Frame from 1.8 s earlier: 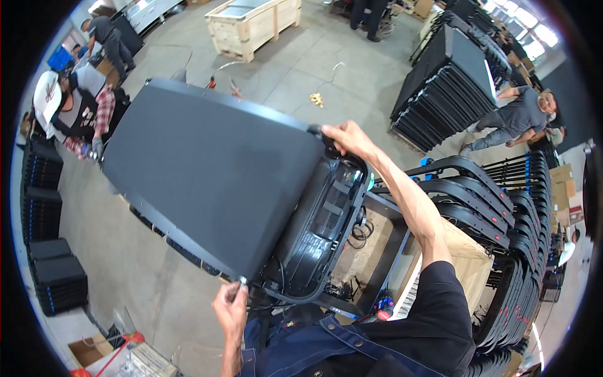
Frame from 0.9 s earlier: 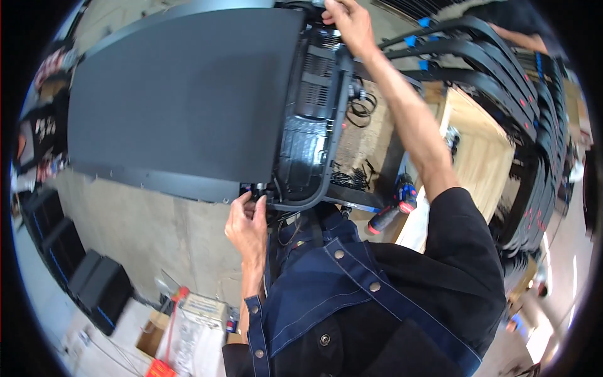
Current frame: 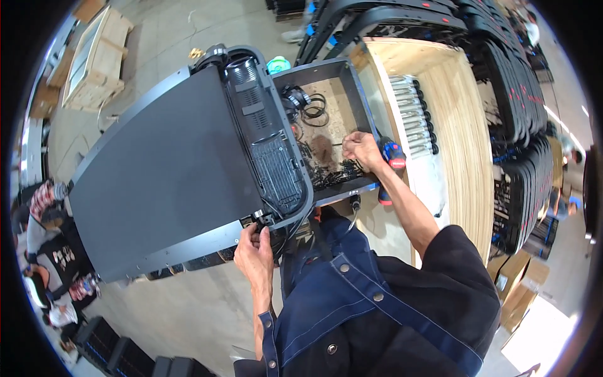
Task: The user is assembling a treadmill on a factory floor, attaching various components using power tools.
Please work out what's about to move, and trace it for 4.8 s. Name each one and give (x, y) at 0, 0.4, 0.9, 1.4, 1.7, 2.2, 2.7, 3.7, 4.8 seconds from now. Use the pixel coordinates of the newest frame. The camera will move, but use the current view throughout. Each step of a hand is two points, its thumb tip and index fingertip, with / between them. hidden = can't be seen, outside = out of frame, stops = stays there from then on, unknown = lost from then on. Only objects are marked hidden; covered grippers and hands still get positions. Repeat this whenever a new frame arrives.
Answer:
black treadmill deck: (188, 170) (179, 192) (189, 176) (197, 162) (199, 159) (202, 157) (190, 165) (197, 159) (204, 166)
blue cordless drill with long bit: (392, 158) (392, 158) (392, 158) (392, 158) (392, 158) (391, 160) (401, 206) (368, 214) (360, 190)
long black bolt: (338, 144) (317, 199) hidden hidden hidden hidden hidden hidden hidden
left hand: (265, 231)/(255, 228) (252, 218)/(254, 209) (254, 212)/(262, 209) (255, 221)/(256, 214) (257, 219)/(256, 211) (256, 224)/(257, 219) (255, 223)/(256, 218) (254, 226)/(256, 219) (255, 189)/(250, 166)
right hand: (345, 145)/(346, 147) (321, 200)/(319, 199) (288, 216)/(289, 212) (281, 225)/(281, 218) (278, 226)/(278, 217) (384, 178)/(403, 173) (381, 215)/(387, 198) (358, 238)/(353, 221) (362, 215)/(349, 208)

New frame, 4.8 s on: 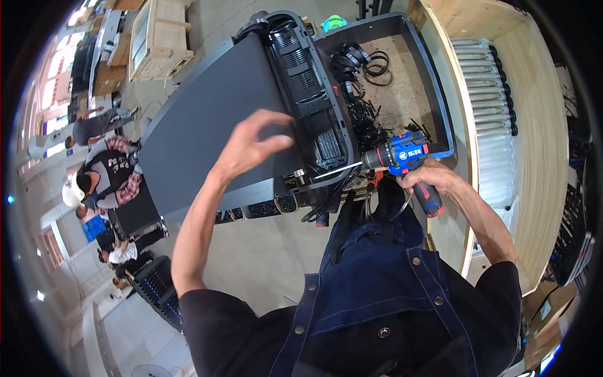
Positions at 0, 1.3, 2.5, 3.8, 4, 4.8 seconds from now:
black treadmill deck: (240, 123) (212, 148) (196, 157) (253, 125) (253, 134) (228, 139)
blue cordless drill with long bit: (407, 156) (443, 129) stops
left hand: (290, 144)/(288, 122) (248, 193)/(234, 178) (202, 206)/(193, 198) (169, 94)/(182, 99) (171, 125)/(169, 118) (191, 194)/(183, 189)
right hand: (409, 186)/(398, 175) (428, 167)/(444, 156) (253, 190)/(252, 184) (296, 179)/(287, 172) (299, 164)/(290, 161) (270, 184)/(270, 183)

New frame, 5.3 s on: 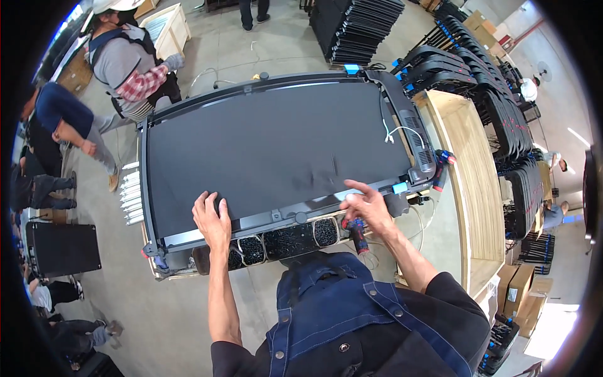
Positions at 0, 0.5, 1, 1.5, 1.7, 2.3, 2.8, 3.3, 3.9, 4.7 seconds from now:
blue cordless drill with short bit: (357, 233) (355, 230) (387, 243) (383, 224) (390, 214) (388, 208) (390, 202) (428, 198) (425, 196) (404, 180)
black L-shaped bracket: (307, 178) (304, 134) (304, 134) (304, 134) (304, 134) (304, 134) (284, 143) (367, 189) (378, 183) hidden
black L-shaped bracket: (335, 171) (327, 123) stops
left hand: (222, 202)/(215, 194) (325, 244)/(322, 240) (319, 245)/(315, 243) (328, 234)/(334, 233) (334, 226)/(340, 225) (336, 193)/(338, 202) (281, 144)/(279, 149) (360, 187)/(354, 187) (369, 184)/(372, 177) (368, 181)/(370, 178)
right hand: (348, 197)/(346, 185) (346, 241)/(364, 224) (400, 255)/(381, 240) (386, 240)/(379, 230) (390, 232)/(379, 216) (384, 226)/(379, 212) (386, 219)/(383, 206) (419, 211)/(417, 198) (421, 211)/(417, 201) (416, 191)/(412, 183)

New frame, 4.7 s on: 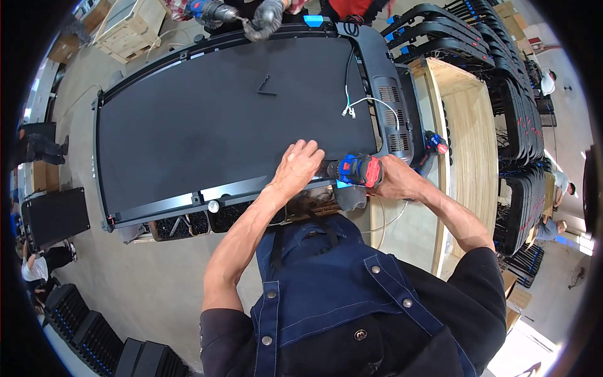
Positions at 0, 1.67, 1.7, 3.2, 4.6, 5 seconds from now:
black treadmill deck: (250, 118) (250, 118) (250, 118) (250, 118) (218, 120) (215, 121)
blue cordless drill with short bit: (358, 171) (354, 219) (354, 219) (359, 178) (325, 195) hidden
left hand: (315, 163)/(317, 160) (290, 215)/(297, 212) (291, 216)/(298, 213) (328, 187)/(340, 193) (235, 211)/(232, 192) (233, 209)/(222, 198)
right hand: (373, 188)/(370, 176) (354, 240)/(351, 223) (354, 240)/(350, 222) (377, 190)/(363, 170) (318, 195)/(325, 181) (294, 185)/(294, 183)

